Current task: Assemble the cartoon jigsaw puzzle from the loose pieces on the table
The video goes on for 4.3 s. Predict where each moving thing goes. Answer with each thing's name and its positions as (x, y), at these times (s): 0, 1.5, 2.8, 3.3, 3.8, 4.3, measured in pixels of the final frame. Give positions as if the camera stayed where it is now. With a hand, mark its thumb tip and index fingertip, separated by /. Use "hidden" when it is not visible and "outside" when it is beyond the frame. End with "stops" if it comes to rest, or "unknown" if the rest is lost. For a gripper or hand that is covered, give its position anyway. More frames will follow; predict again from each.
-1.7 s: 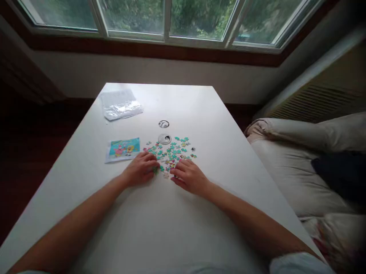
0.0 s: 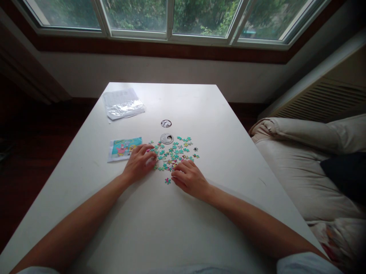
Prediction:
left hand: (155, 160)/(156, 158) (151, 157)/(153, 158) (152, 156)/(151, 157) (147, 169)/(145, 168) (147, 163)/(146, 166) (155, 171)/(155, 169)
right hand: (173, 178)/(173, 178) (194, 151)/(193, 154) (190, 151)/(191, 153) (192, 150)/(192, 153) (192, 151)/(192, 153) (179, 179)/(182, 176)

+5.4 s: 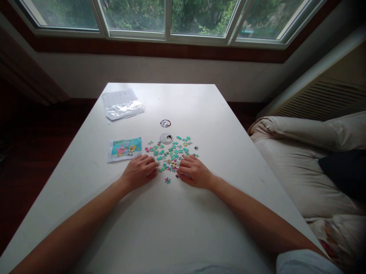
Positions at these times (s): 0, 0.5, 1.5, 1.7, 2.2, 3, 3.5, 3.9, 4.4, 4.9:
pile of loose puzzle pieces: (172, 154) (172, 154) (172, 154) (172, 154) (172, 154) (172, 154) (172, 154) (170, 157) (166, 162) (167, 164)
left hand: (156, 169)/(158, 168) (156, 172)/(158, 171) (155, 163)/(159, 157) (154, 162)/(159, 156) (154, 163)/(159, 157) (164, 182)/(173, 173) (162, 179)/(172, 170) (156, 162)/(159, 149) (151, 157)/(146, 144) (158, 161)/(156, 145)
right hand: (178, 176)/(180, 176) (183, 163)/(184, 166) (182, 163)/(183, 166) (183, 163)/(183, 166) (183, 163)/(183, 166) (176, 174)/(176, 172) (186, 155)/(184, 154) (177, 164)/(180, 147) (178, 165)/(179, 149) (175, 157)/(175, 143)

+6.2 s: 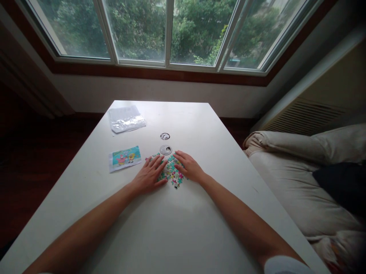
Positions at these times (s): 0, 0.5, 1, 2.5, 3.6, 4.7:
pile of loose puzzle pieces: (171, 171) (167, 167) (166, 166) (168, 160) (163, 154) (163, 154)
right hand: (175, 166)/(173, 155) (169, 177)/(168, 159) (169, 179)/(167, 159) (179, 164)/(178, 153) (180, 160)/(179, 161) (174, 169)/(171, 168)

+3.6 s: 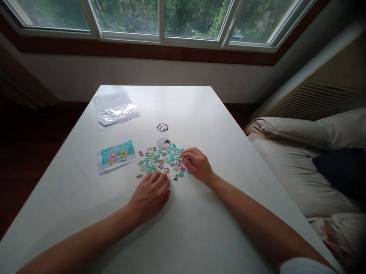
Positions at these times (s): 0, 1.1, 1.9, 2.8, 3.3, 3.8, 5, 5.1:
left hand: (167, 189)/(170, 183) (170, 194)/(172, 183) (173, 198)/(174, 189) (171, 190)/(170, 187) (163, 180)/(165, 177) (163, 179)/(165, 168) (158, 169)/(160, 168) (157, 169)/(159, 168)
right hand: (183, 158)/(181, 160) (175, 169)/(171, 168) (172, 170)/(171, 168) (175, 169)/(172, 168) (178, 169)/(175, 166) (175, 171)/(175, 167) (165, 179)/(161, 179) (169, 173)/(163, 174)

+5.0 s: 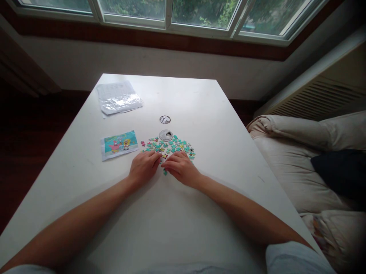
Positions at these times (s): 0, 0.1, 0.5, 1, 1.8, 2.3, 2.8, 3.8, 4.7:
left hand: (159, 159)/(161, 158) (159, 159)/(161, 158) (160, 171)/(161, 168) (161, 172)/(162, 168) (158, 170)/(164, 168) (161, 168)/(163, 168) (160, 167)/(162, 167) (163, 170)/(158, 169) (163, 165)/(163, 163)
right hand: (166, 168)/(162, 168) (170, 163)/(164, 163) (172, 169)/(169, 165) (169, 170)/(171, 168) (170, 170)/(171, 166) (171, 168)/(172, 164) (170, 167)/(171, 164) (171, 167)/(171, 165) (170, 170)/(169, 168)

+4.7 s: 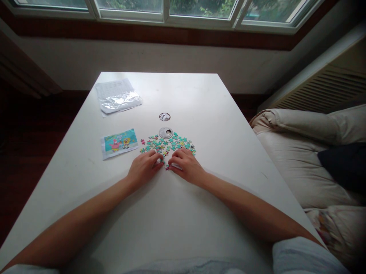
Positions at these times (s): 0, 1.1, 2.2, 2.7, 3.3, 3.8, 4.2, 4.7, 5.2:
left hand: (162, 163)/(162, 161) (163, 165)/(165, 165) (162, 163)/(165, 162) (167, 192)/(168, 174) (167, 191)/(169, 173) (166, 189)/(169, 176) (165, 188)/(169, 175) (165, 189)/(171, 178) (163, 183)/(168, 170)
right hand: (169, 168)/(169, 165) (169, 167)/(170, 166) (170, 165)/(170, 166) (171, 162)/(164, 162) (169, 166)/(162, 165) (171, 165)/(163, 165) (170, 168)/(163, 168) (178, 154)/(172, 154) (178, 153)/(173, 154)

